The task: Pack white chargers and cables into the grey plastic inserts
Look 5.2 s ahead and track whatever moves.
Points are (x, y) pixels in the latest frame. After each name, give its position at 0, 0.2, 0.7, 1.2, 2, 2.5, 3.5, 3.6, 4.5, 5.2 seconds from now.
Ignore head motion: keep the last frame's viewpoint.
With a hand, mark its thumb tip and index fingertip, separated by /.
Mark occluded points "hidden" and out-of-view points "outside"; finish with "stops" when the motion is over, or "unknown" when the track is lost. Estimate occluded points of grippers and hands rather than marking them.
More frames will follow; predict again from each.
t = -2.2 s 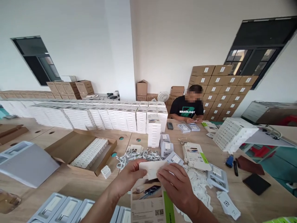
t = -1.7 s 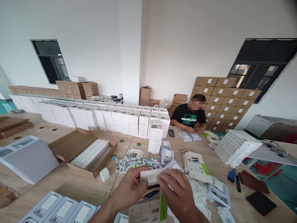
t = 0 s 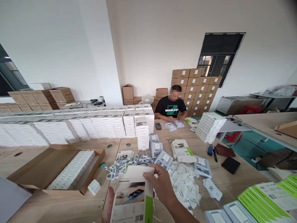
white and green product box: (133, 197) (134, 198) (126, 199) (128, 208) (137, 196) (137, 198) (134, 212) (134, 213) (132, 210) (137, 207)
right hand: (145, 173)/(148, 174) (145, 172)/(146, 171) (131, 205)/(136, 192) (132, 206)/(134, 178) (145, 187)/(139, 191) (149, 191)/(150, 168) (148, 180)/(148, 181) (146, 184)/(147, 190) (151, 193)/(145, 186) (151, 186)/(151, 191)

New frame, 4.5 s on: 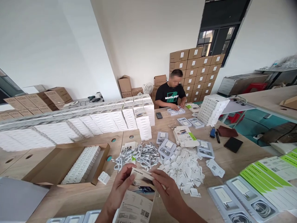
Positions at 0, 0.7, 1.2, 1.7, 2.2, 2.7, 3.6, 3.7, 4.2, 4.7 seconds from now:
white and green product box: (138, 198) (143, 193) (146, 190) (148, 188) (150, 186) (150, 187) (158, 204) (158, 204) (155, 184) (161, 204)
grey insert with charger and cable: (228, 204) (228, 204) (228, 204) (228, 204) (228, 204) (219, 214) (187, 198) (185, 196) hidden hidden
left hand: (133, 174)/(135, 168) (137, 184)/(137, 172) unknown
right hand: (155, 181)/(149, 175) (155, 173)/(156, 178) (220, 172)/(214, 171) (212, 160)/(209, 158) (177, 189)/(170, 180) outside/(212, 205) (192, 203)/(197, 181) (188, 202)/(192, 179) (172, 188)/(182, 174) (171, 180)/(167, 172)

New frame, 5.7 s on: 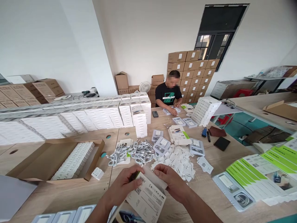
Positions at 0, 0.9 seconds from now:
left hand: (143, 180)/(144, 175) (136, 168)/(138, 164)

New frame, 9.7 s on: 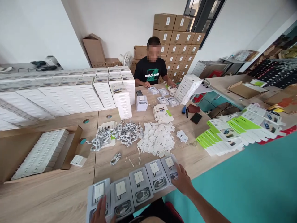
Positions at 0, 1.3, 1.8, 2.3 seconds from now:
grey insert with charger and cable: (171, 168) (156, 177) (159, 178) (144, 186)
right hand: (175, 179)/(176, 163) (158, 178)/(161, 170) (159, 180)/(155, 176) (146, 186)/(146, 176)

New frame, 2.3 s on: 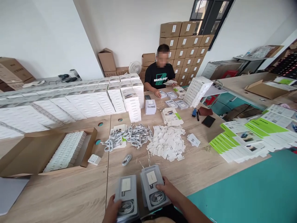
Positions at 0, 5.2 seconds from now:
right hand: (157, 186)/(156, 178) (138, 184)/(141, 181)

